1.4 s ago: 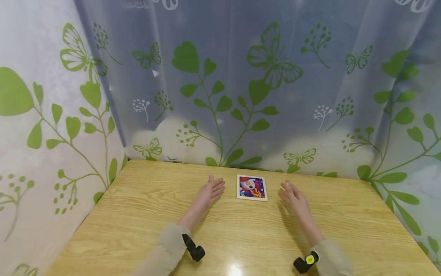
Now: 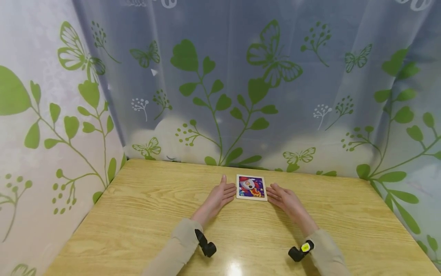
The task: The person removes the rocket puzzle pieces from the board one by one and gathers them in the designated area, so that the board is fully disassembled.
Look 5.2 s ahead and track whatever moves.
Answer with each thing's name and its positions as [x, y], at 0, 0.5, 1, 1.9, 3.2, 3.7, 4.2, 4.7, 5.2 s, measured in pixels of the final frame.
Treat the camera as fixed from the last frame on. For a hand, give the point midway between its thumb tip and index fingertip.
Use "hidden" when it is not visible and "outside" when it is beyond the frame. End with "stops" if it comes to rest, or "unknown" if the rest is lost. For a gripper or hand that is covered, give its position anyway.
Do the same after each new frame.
wooden rocket puzzle board: [252, 188] [251, 189] [249, 192] [247, 198] [242, 207] [240, 210] [239, 213] [241, 216] [240, 217]
red corner puzzle piece: [243, 181] [243, 182] [242, 184] [239, 190] [233, 199] [232, 201] [231, 204] stops
purple, white and red edge puzzle piece: [251, 181] [250, 182] [249, 184] [247, 190] [242, 199] [240, 201] [239, 204] stops
purple corner puzzle piece: [258, 182] [258, 183] [257, 186] [255, 192] [251, 200] [249, 203] [248, 205] stops
right hand: [270, 182] [270, 183] [269, 184] [267, 190] [263, 199] [262, 202] [262, 205] stops

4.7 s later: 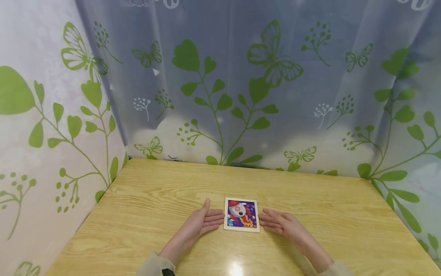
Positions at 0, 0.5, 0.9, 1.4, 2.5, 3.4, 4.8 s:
left hand: [216, 202] [216, 203] [214, 200] [214, 192] [227, 190] [232, 193] [231, 196]
right hand: [264, 206] [263, 207] [265, 203] [251, 200] [237, 219] stops

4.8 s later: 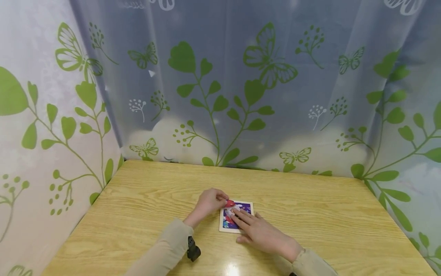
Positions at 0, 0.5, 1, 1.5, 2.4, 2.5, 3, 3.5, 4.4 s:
red corner puzzle piece: [229, 205] [222, 200] [216, 198] [208, 197] [181, 196] [177, 195] [163, 193] [161, 193] hidden
left hand: [227, 197] [220, 193] [215, 192] [206, 191] [181, 189] [178, 188] [165, 186] [164, 189] [173, 179]

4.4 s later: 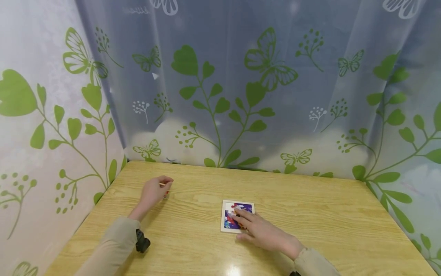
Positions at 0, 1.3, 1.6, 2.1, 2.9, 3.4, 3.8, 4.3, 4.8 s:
purple, white and red edge puzzle piece: [238, 206] [238, 206] [238, 206] [238, 206] [238, 206] [238, 206] [238, 206] [236, 202] [230, 200]
left hand: [175, 180] [224, 192] [230, 197] [233, 198] [235, 198] [235, 199] [235, 200] [232, 195] [226, 193]

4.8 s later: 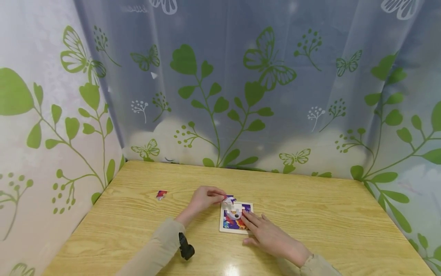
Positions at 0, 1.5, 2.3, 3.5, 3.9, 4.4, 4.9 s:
purple, white and red edge puzzle piece: [229, 200] [198, 195] [184, 194] [181, 197] stops
left hand: [225, 193] [196, 188] [183, 187] [182, 185] [194, 182] [214, 187] [230, 190]

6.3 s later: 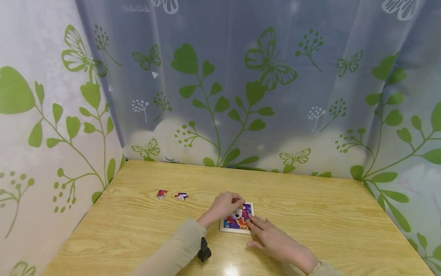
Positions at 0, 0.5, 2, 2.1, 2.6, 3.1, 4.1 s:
purple corner puzzle piece: [247, 209] [247, 207] [244, 203] [241, 202] [230, 198] [213, 194] [203, 197]
left hand: [243, 199] [242, 197] [241, 195] [238, 193] [227, 190] [211, 187] [204, 193]

